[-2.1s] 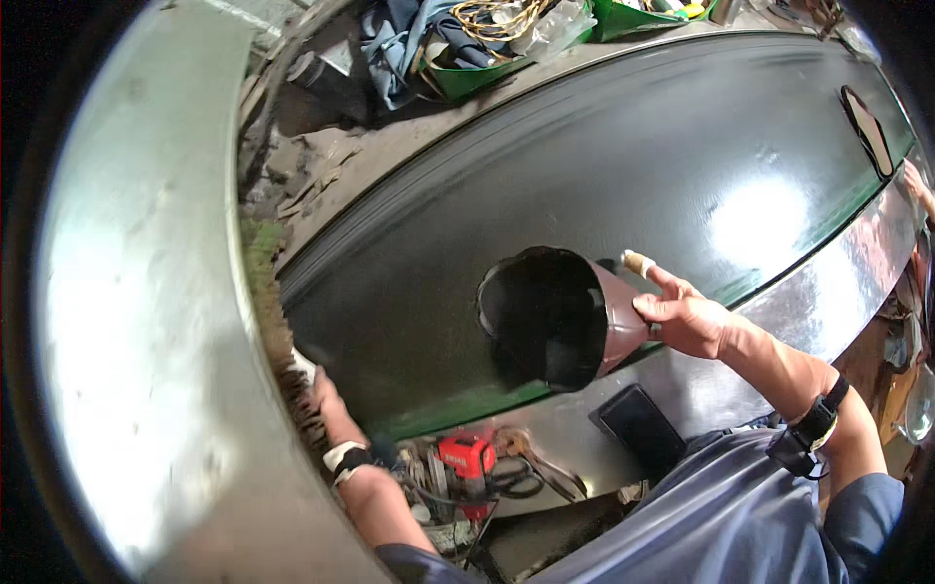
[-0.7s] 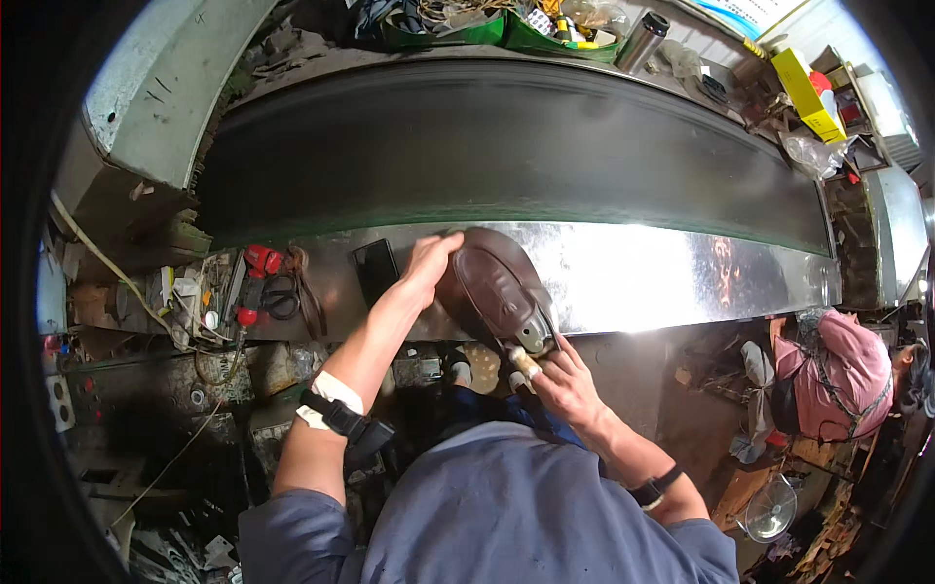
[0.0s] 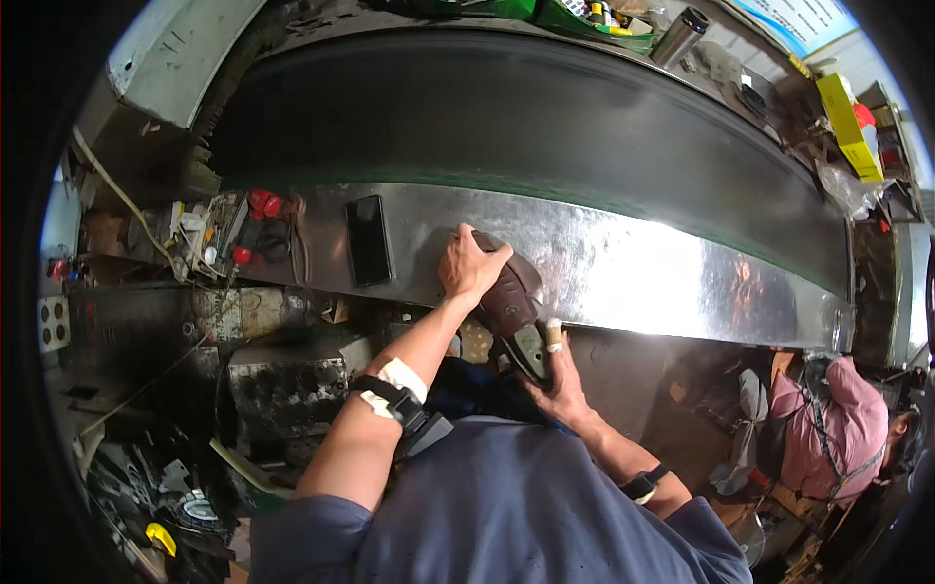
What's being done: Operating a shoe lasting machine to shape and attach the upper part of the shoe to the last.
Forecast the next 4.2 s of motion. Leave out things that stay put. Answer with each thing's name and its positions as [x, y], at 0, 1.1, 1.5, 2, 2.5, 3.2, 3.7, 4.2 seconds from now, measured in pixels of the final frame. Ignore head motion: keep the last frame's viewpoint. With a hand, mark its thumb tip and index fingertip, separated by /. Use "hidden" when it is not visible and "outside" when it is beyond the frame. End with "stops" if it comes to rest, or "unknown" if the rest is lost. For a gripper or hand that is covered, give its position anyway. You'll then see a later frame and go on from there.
brown leather shoe upper: [507, 298] [264, 520] [226, 524] [215, 501] [219, 500] stops
green shoe last: [529, 347] [329, 519] [269, 516] [261, 496] [270, 497] [277, 494] [273, 496] [270, 490]
left hand: [507, 247]/[471, 232] [201, 520]/[214, 508] [241, 549]/[238, 532] [235, 525]/[229, 512] [238, 526]/[239, 518] [240, 516]/[236, 503] [232, 521]/[236, 516] [238, 515]/[235, 500]
right hand: [525, 379]/[550, 329] [259, 496]/[261, 487] [222, 506]/[213, 491] [215, 487]/[210, 474] [220, 486]/[212, 472] [216, 484]/[211, 464] stops

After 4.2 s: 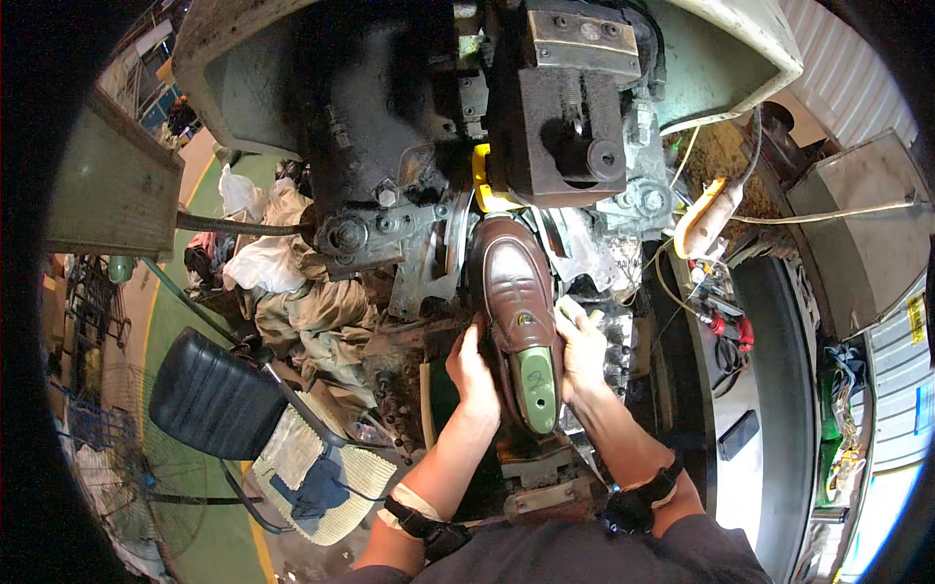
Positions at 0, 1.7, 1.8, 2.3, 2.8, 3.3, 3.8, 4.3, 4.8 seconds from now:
green shoe last: [536, 385] [536, 374] [523, 368] [508, 338] [505, 342] [514, 342] [518, 349] [529, 355] [533, 385]
left hand: [472, 324]/[485, 315] [479, 309]/[512, 303] [462, 319]/[472, 314] [551, 361]/[489, 311] [543, 358]/[483, 312] [547, 357]/[487, 311] [547, 361]/[486, 315] [539, 335]/[508, 293] [533, 366]/[504, 330]
right hand: [554, 312]/[559, 300] [566, 315]/[533, 310] [559, 328]/[554, 318] [579, 382]/[590, 374] [575, 380]/[583, 369] [576, 379]/[583, 367] [581, 377]/[588, 374] [583, 375]/[589, 374] [591, 375]/[594, 370]

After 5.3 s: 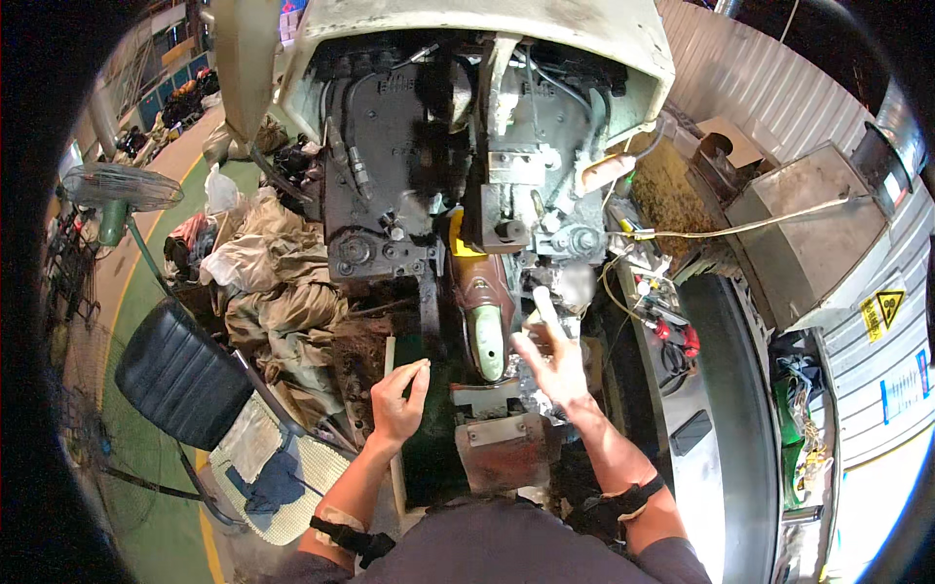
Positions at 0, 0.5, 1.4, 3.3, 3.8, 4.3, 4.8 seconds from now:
brown leather shoe upper: [481, 289] [483, 276] [650, 487] outside stops
green shoe last: [488, 340] [488, 327] [676, 496] outside stops
left hand: [424, 372]/[424, 362] [412, 393]/[413, 388] [666, 435]/[658, 432] unknown
right hand: [517, 343]/[538, 303] [471, 353]/[521, 278] [686, 518]/[685, 499] unknown

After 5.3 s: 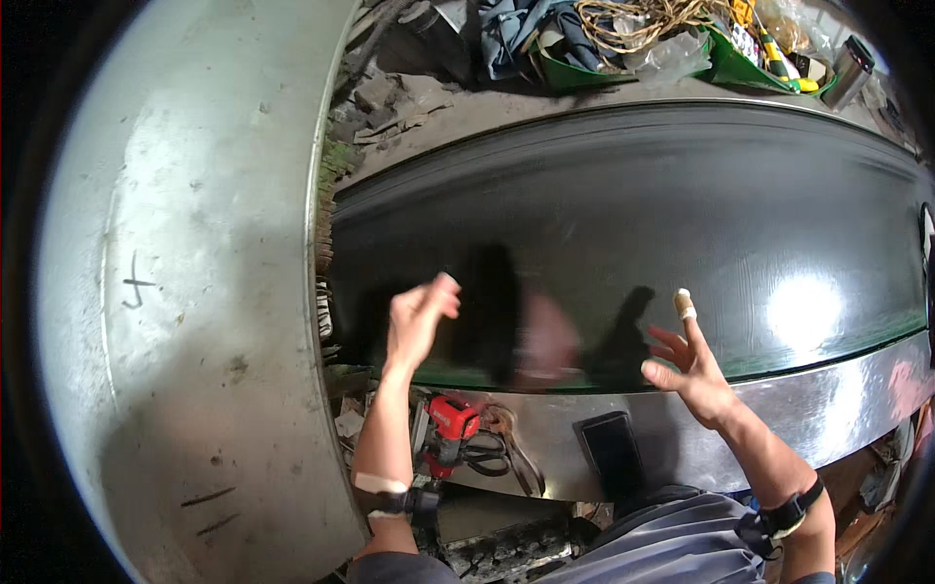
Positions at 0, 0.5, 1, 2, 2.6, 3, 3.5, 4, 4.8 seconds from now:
brown leather shoe upper: [523, 321] [666, 328] [739, 355] [735, 433] [742, 446] [720, 491] outside outside outside
green shoe last: hidden [315, 307] [388, 278] [755, 473] [757, 480] [748, 525] outside outside outside
left hand: [451, 289]/[447, 284] [343, 348]/[325, 360] [416, 319]/[377, 310] [728, 366]/[720, 367] [743, 391]/[707, 380] [709, 451]/[685, 447] outside outside outside
right hand: [650, 369]/[682, 304] [736, 366]/[737, 320] [800, 390]/[777, 368] [747, 499]/[759, 491] [747, 499]/[770, 463] [766, 521]/[781, 455] outside outside outside

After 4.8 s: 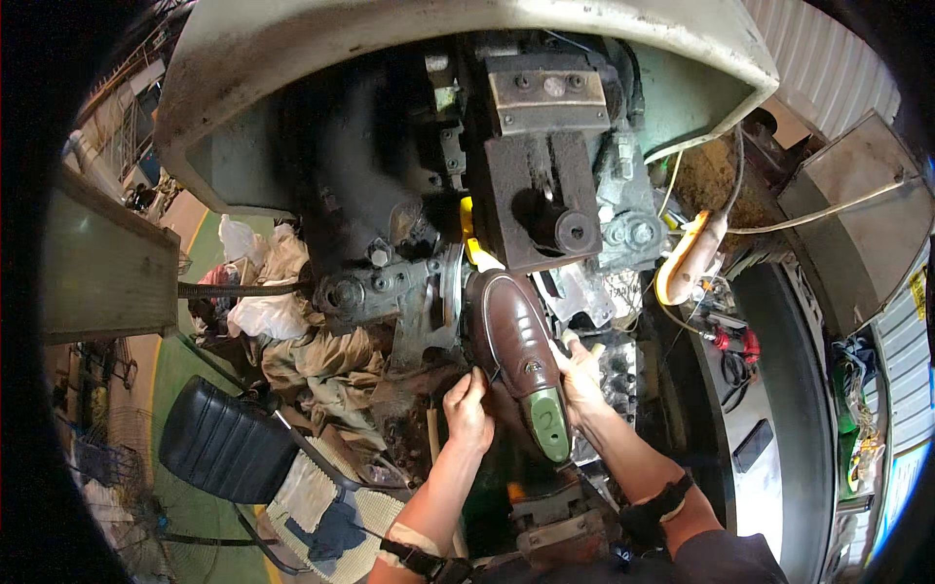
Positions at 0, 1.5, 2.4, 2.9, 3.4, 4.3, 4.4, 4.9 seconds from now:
left hand: [477, 367]/[484, 379] [480, 374]/[493, 373] [474, 372]/[490, 374] [478, 368]/[496, 359] [477, 367]/[498, 356] [474, 366]/[493, 353] [473, 365]/[493, 353] [485, 373]/[514, 359]
right hand: [551, 342]/[550, 328] [553, 359]/[560, 341] [557, 358]/[555, 341] [551, 357]/[548, 339] [552, 355]/[551, 341] [553, 350]/[549, 339] [555, 351]/[548, 341] [562, 367]/[527, 365]

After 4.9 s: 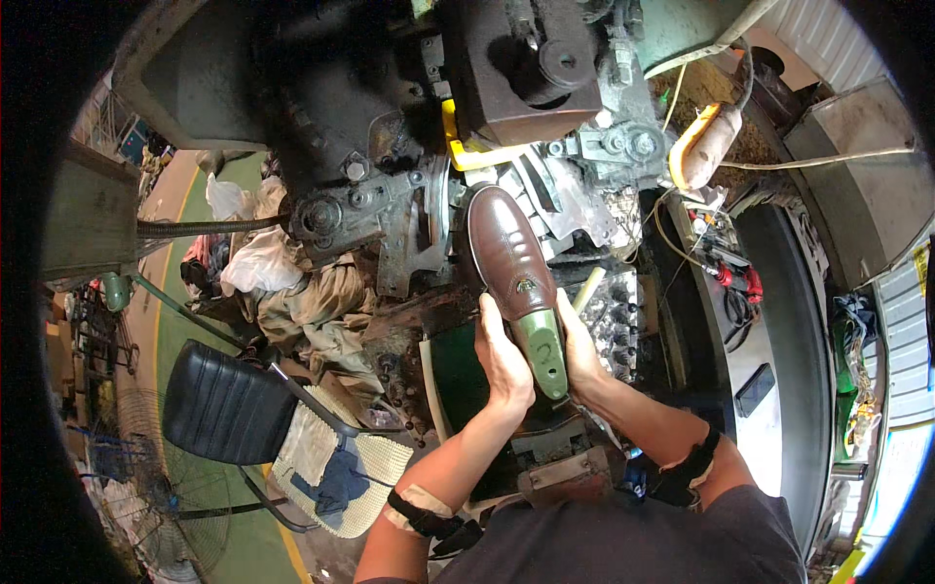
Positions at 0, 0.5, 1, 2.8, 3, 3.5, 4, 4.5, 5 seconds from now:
brown leather shoe upper: [513, 270] [514, 271] [510, 264] [508, 278] [504, 265] [518, 280] [515, 282] [515, 282] [522, 342]
green shoe last: [542, 352] [544, 352] [535, 330] [524, 322] [531, 330] [546, 349] [539, 344] [539, 344] [572, 379]
left hand: [478, 297]/[509, 282] [480, 296]/[510, 285] [492, 307]/[464, 291] [553, 322]/[489, 282] [559, 299]/[525, 247] [538, 311]/[505, 281] [504, 323]/[491, 317] [436, 365]/[437, 363] [454, 360]/[434, 327]
right hand: [560, 290]/[523, 289] [562, 298]/[535, 294] [588, 335]/[595, 296] [590, 347]/[595, 340] [590, 347]/[597, 343] [597, 347]/[605, 346] [602, 347]/[609, 346] [530, 370]/[581, 287] [548, 445]/[568, 350]

